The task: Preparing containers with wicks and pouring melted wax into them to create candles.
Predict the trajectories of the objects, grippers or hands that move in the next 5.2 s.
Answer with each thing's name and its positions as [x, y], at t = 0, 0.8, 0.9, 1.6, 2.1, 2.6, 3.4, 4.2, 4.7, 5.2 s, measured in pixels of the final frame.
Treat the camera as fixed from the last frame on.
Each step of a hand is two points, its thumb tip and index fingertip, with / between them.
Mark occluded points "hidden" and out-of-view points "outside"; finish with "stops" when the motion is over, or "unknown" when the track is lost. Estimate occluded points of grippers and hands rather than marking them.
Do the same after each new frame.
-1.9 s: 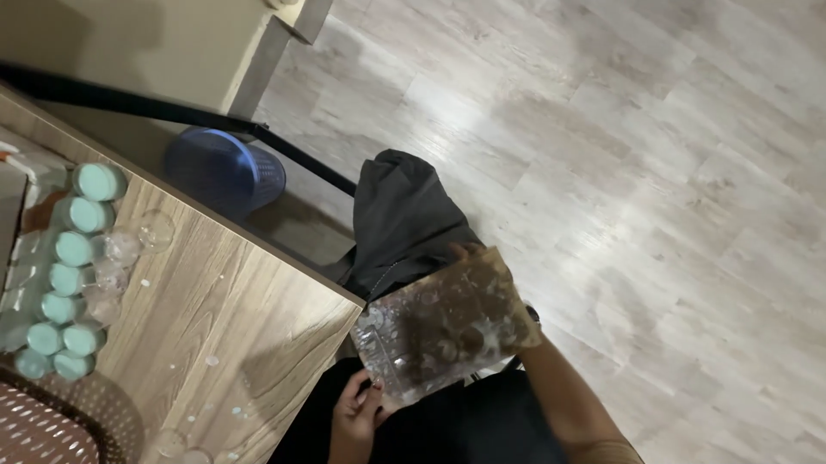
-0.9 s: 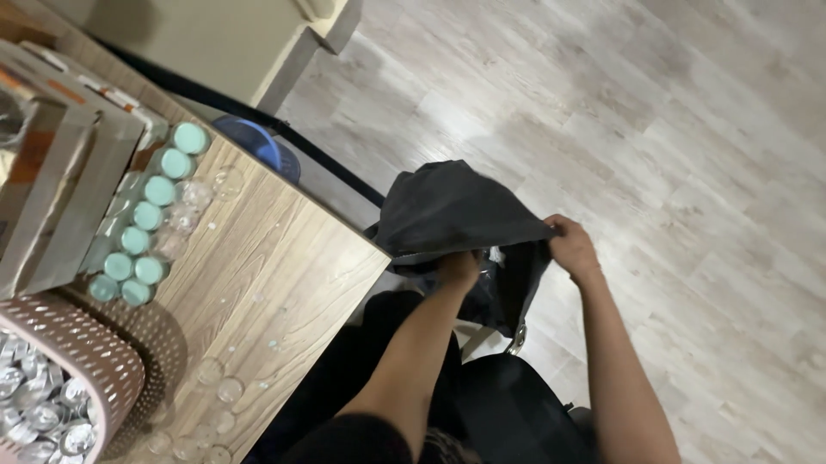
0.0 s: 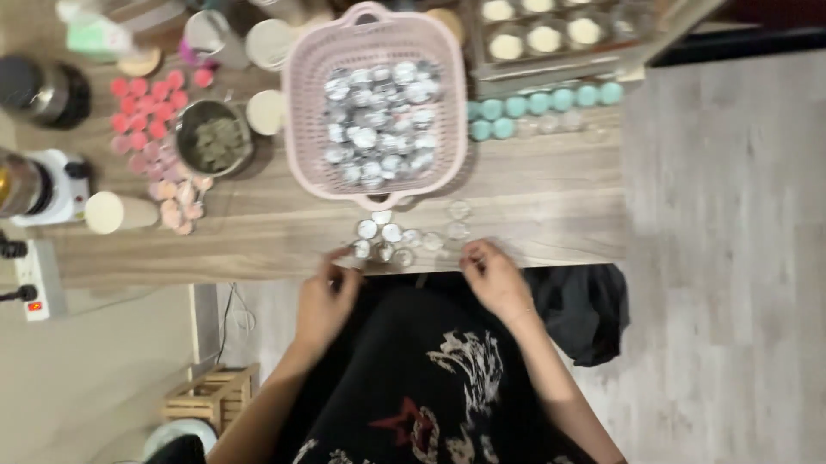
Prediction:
left hand: [362, 272]/[357, 255] [264, 256]/[250, 242] [262, 258]/[248, 243] [256, 242]/[245, 225] [253, 240]/[243, 223] [255, 243]/[247, 225] [252, 241]/[247, 224] [256, 230]/[263, 222] [302, 222]/[290, 209] [308, 232]/[278, 209]
right hand: [466, 262]/[469, 251] [455, 236]/[458, 223] [459, 234]/[463, 220] [471, 232]/[472, 226] [474, 235]/[474, 226] [458, 233]/[459, 225] [321, 173]/[318, 165] [304, 170]/[310, 167] [398, 213]/[408, 224] [376, 151]/[371, 130]

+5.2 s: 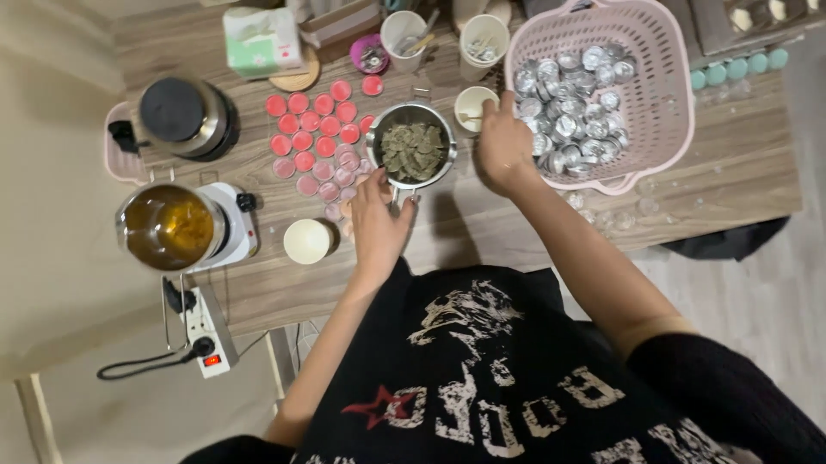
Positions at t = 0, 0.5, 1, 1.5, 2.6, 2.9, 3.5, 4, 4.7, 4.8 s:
small gold spoon: [478, 117] [493, 132] [582, 180] [650, 256] [470, 181] [435, 175] [419, 151] [424, 141] [423, 147] [424, 149]
clear plastic tealight cup: hidden hidden hidden hidden [416, 184] [398, 157] [397, 152] [397, 140] [394, 147] [394, 148]
white paper cup: [475, 110] [493, 124] [486, 147] stops
left hand: [411, 201]/[382, 169] [472, 210]/[466, 189] [545, 233]/[537, 215] [595, 206]/[595, 182] [396, 181]/[406, 161] [377, 151]/[399, 135] [380, 130]/[407, 120] [386, 130]/[404, 131] stops
right hand: [494, 132]/[495, 108] [502, 143]/[500, 138] [604, 201]/[604, 174] [684, 273]/[673, 261] [504, 197]/[487, 186] [430, 179]/[424, 165] [431, 161]/[416, 147] [436, 159]/[417, 136] [434, 168]/[417, 147] [435, 165]/[420, 146]

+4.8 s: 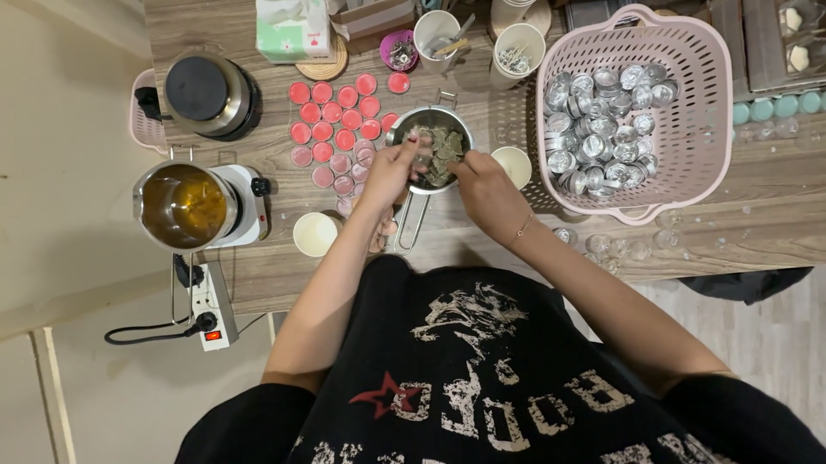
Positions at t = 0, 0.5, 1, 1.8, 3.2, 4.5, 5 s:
small gold spoon: [453, 162] [454, 156] [463, 154] [466, 159] [515, 230] [713, 229] [752, 184]
clear plastic tealight cup: [421, 157] [423, 148] [418, 142] [415, 144] [440, 208] hidden hidden
bunch of clear tealight cups: [617, 245] [617, 245] [617, 245] [617, 245] [617, 245] [668, 224] [730, 179]
left hand: [414, 137]/[431, 144] [421, 128]/[440, 135] [419, 136]/[430, 124] [415, 140]/[425, 124] [424, 193]/[443, 188] [645, 256]/[633, 203] [710, 213]/[684, 158]
right hand: [464, 182]/[451, 160] [469, 170]/[459, 159] [479, 165]/[470, 156] [487, 177]/[469, 159] [523, 255]/[519, 245] [691, 239]/[716, 201] [738, 190]/[760, 163]

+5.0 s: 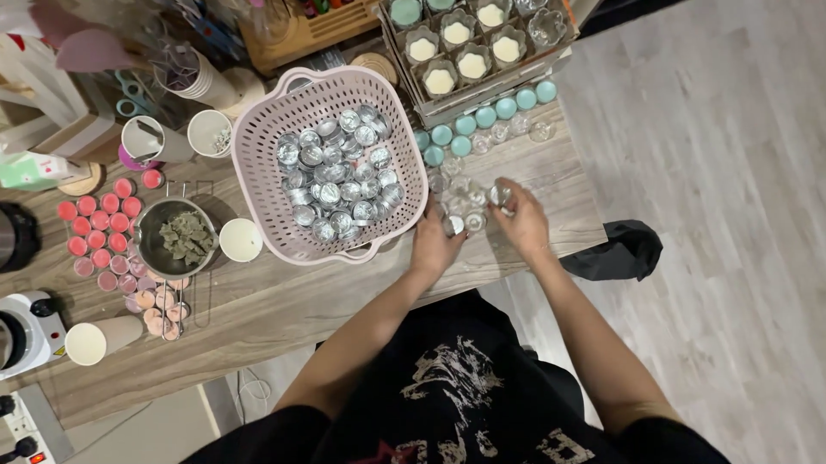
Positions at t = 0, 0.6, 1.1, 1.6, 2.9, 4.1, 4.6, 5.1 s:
small gold spoon: [501, 201] [525, 209] [539, 177] [516, 205] [449, 219] [279, 195] stops
clear plastic tealight cup: hidden hidden hidden hidden hidden [132, 246] [126, 258] [114, 238]
bunch of clear tealight cups: [467, 204] [482, 187] [482, 187] [491, 181] [481, 174] stops
left hand: [468, 237]/[431, 192] [441, 293]/[415, 253] [440, 267]/[425, 245] [473, 221]/[449, 200] [445, 238]/[443, 231] [134, 247]/[139, 238] [130, 266]/[122, 248] [115, 246]/[108, 225]
right hand: [491, 209]/[501, 180] [515, 214]/[530, 207] [520, 189]/[531, 188] [497, 215]/[515, 198] [482, 204]/[475, 206] [366, 129]/[376, 98] outside outside

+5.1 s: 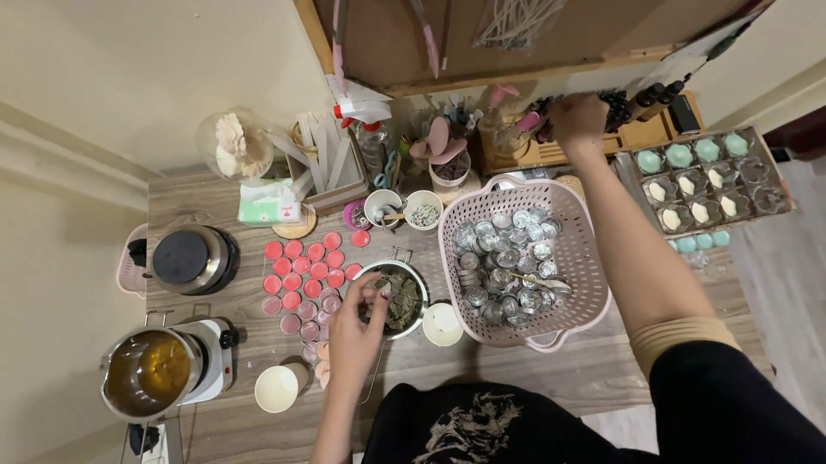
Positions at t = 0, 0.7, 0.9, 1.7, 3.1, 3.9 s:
clear plastic tealight cup: [379, 290] [379, 298] [377, 293] [402, 263] [380, 252] [333, 268]
black tweezers: hidden hidden hidden [475, 218] [543, 104] [522, 141]
left hand: [380, 299]/[376, 277] [382, 302]/[378, 286] [377, 302]/[372, 284] [408, 268]/[414, 265] [375, 258]/[387, 255] [326, 269]/[340, 259]
right hand: [552, 106]/[559, 115] [538, 104]/[547, 112] [561, 100]/[563, 102] [501, 217]/[496, 223] [538, 105]/[542, 101] [541, 139]/[547, 133]

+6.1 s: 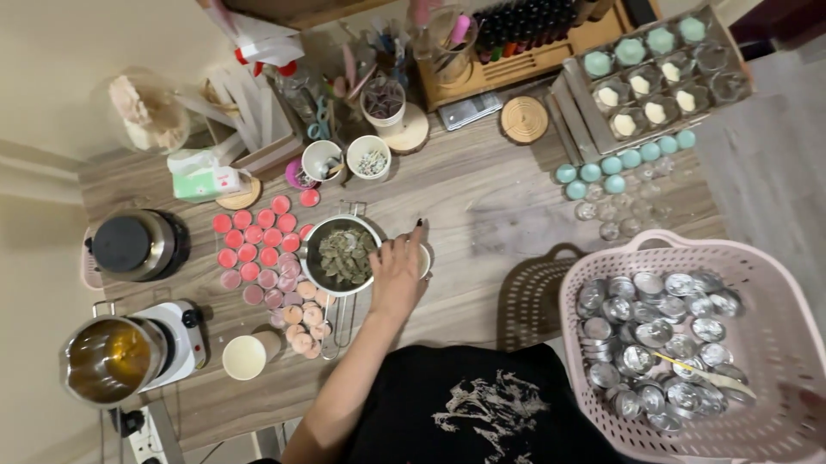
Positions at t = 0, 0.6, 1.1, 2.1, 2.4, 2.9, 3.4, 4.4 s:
pink basket of foil tealight cups: hidden [521, 250] [490, 227] [489, 217] stops
clear plastic pipette: hidden hidden hidden hidden hidden [418, 36] [443, 26] [398, 53]
left hand: [427, 284]/[419, 225] [430, 292]/[405, 240] [415, 260]/[388, 205] [385, 242]/[367, 210] [374, 238]/[354, 211] [377, 229]/[361, 205] [388, 210]/[372, 184] [377, 221]/[354, 191]

